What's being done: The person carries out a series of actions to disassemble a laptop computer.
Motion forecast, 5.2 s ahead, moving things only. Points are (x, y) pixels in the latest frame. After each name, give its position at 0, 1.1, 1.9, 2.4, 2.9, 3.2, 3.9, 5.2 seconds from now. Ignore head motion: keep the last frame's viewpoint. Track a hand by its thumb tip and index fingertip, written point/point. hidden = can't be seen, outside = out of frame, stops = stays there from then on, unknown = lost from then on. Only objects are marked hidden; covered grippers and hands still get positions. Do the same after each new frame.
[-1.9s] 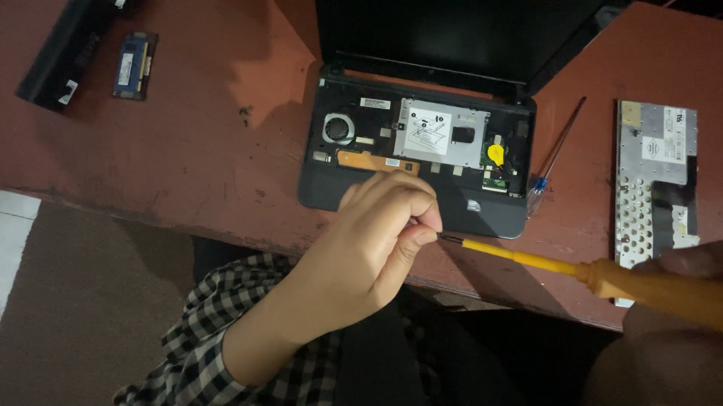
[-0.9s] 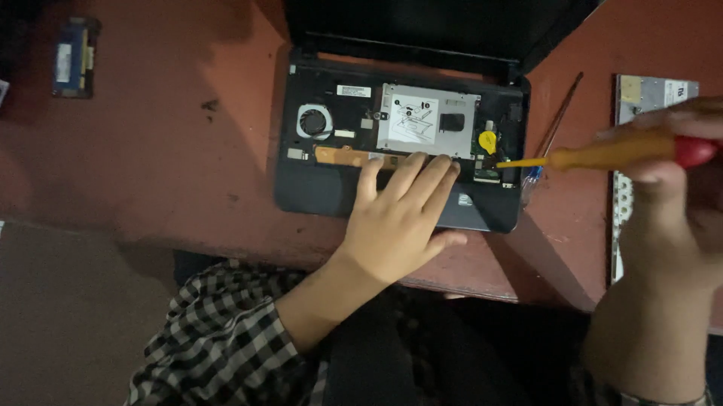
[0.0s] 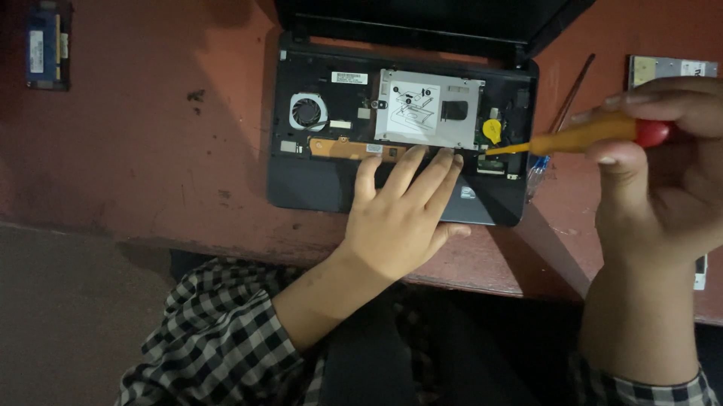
yellow screwdriver with red cap: (571, 139) (542, 138) (546, 124) (538, 134) (548, 125) (534, 134) (552, 118) (575, 112)
left hand: (469, 228)/(455, 161) (465, 222)/(454, 154) (465, 219)/(454, 151) (466, 217)/(456, 151) (464, 216)/(453, 151) (463, 217)/(451, 150) (465, 218)/(453, 152) (293, 121)/(326, 123)
right hand: (599, 147)/(629, 107) (534, 144)/(564, 106) (553, 122)/(571, 78) (535, 121)/(563, 88) (545, 117)/(578, 81) (528, 140)/(549, 106) (579, 123)/(582, 67) (609, 107)/(620, 55)

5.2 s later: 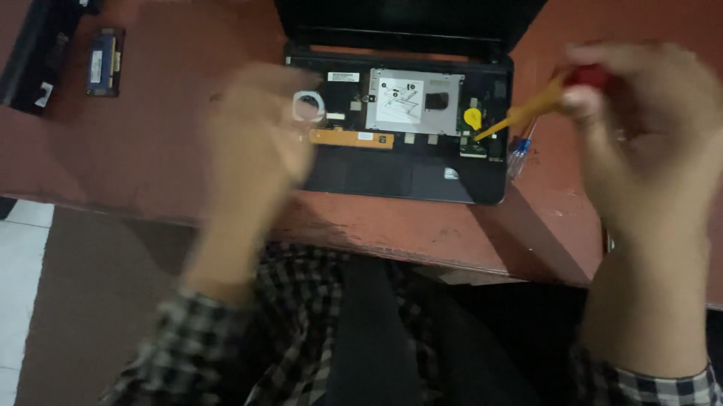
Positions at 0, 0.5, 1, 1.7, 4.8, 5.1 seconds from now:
yellow screwdriver with red cap: (539, 104) (581, 94) (579, 101) (560, 102) (567, 127) (432, 75)
left hand: (305, 128)/(335, 130) (208, 92)/(212, 93) (218, 81)/(222, 78) (224, 92)/(226, 88) (396, 215)/(363, 126) (418, 244)/(389, 138)
right hand: (562, 95)/(574, 55) (629, 81)/(646, 38) (644, 103)/(657, 60) (618, 111)/(630, 70) (649, 147)/(626, 107) (469, 65)/(481, 39)

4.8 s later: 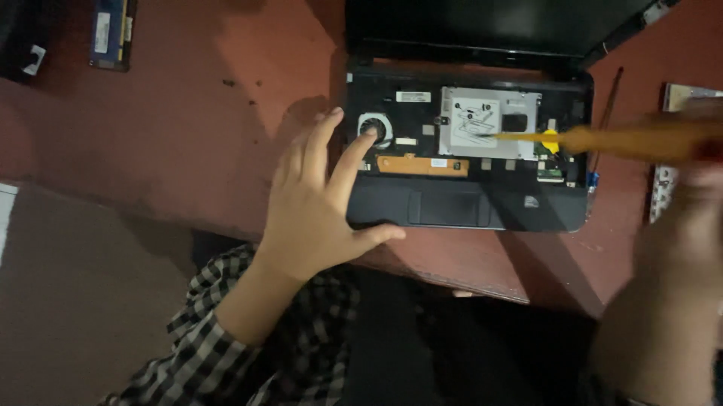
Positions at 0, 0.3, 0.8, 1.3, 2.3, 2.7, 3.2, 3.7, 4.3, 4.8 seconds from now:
yellow screwdriver with red cap: (604, 140) (462, 88) (409, 80) (345, 88) (402, 90) (404, 95) (380, 73) (384, 85) (389, 97) (391, 93)
left hand: (408, 230)/(371, 134) (430, 256)/(399, 144) (435, 248)/(401, 144) (437, 250)/(404, 146) (443, 241)/(414, 155) (448, 244)/(419, 155) (441, 246)/(413, 156) (438, 254)/(412, 158) stops
right hand: (707, 173)/(671, 118) (512, 81)/(526, 48) (441, 70)/(449, 43) (371, 69)/(335, 61) (385, 98)/(355, 72) (433, 77)/(395, 69) (335, 71)/(359, 65) (345, 66)/(370, 66) (374, 60)/(383, 61) (391, 42)/(366, 60)

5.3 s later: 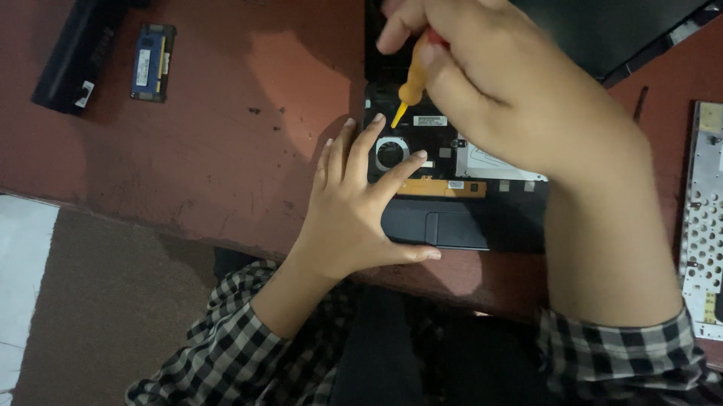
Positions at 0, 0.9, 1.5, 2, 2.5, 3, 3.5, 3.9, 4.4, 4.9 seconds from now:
yellow screwdriver with red cap: (415, 79) (399, 85) (408, 90) (405, 92) (396, 98) (396, 93) (400, 98) (399, 93) (391, 104) (396, 100)
right hand: (430, 44)/(393, 46) (355, 94)/(391, 81) (401, 50)/(391, 60) (379, 69)/(403, 71) (373, 65)/(383, 67) (355, 83)/(390, 81) (384, 64)/(389, 62) (408, 67)/(382, 47) (392, 73)/(373, 68) (398, 71)/(367, 48)

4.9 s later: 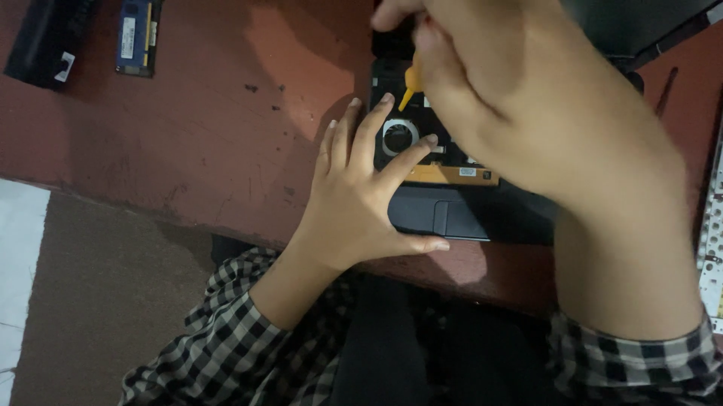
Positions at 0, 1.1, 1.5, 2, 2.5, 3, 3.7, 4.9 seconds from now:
yellow screwdriver with red cap: (415, 73) (423, 62) (411, 62) (431, 73) (571, 190) (521, 250) (535, 260) (586, 154)
left hand: (447, 248)/(434, 141) (447, 248)/(433, 142) (446, 243)/(420, 141) (248, 112)/(254, 95) (305, 125)/(316, 127) (322, 161)/(319, 165) (364, 202)/(373, 201) (460, 252)/(451, 162)
right hand: (421, 36)/(382, 11) (396, 45)/(433, 27) (360, 48)/(404, 20) (394, 41)/(484, 72) (603, 222)/(659, 227) (549, 292)/(578, 270) (575, 298)/(597, 273) (601, 164)/(673, 145)

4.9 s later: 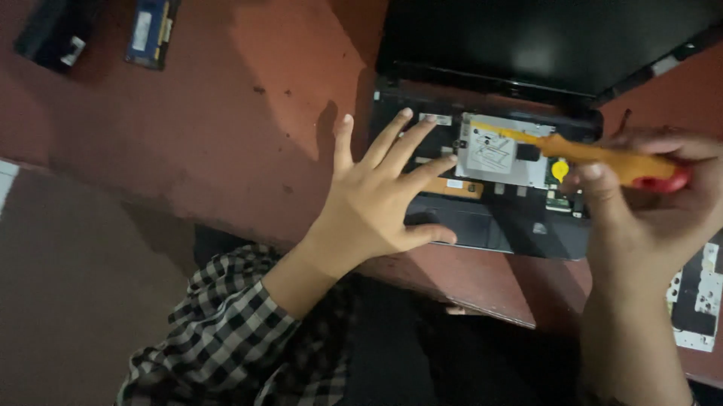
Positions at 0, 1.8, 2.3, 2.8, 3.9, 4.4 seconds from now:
yellow screwdriver with red cap: (574, 152) (492, 95) (504, 83) (501, 85) (501, 97) (504, 98)
left hand: (458, 240)/(454, 157) (456, 236)/(445, 168) (457, 231)/(448, 164) (454, 230)/(441, 169) stops
right hand: (586, 161)/(645, 146) (504, 83)/(467, 41) (538, 62)/(482, 31) (530, 61)/(496, 51) (534, 75)/(494, 65) (535, 79)/(487, 62)

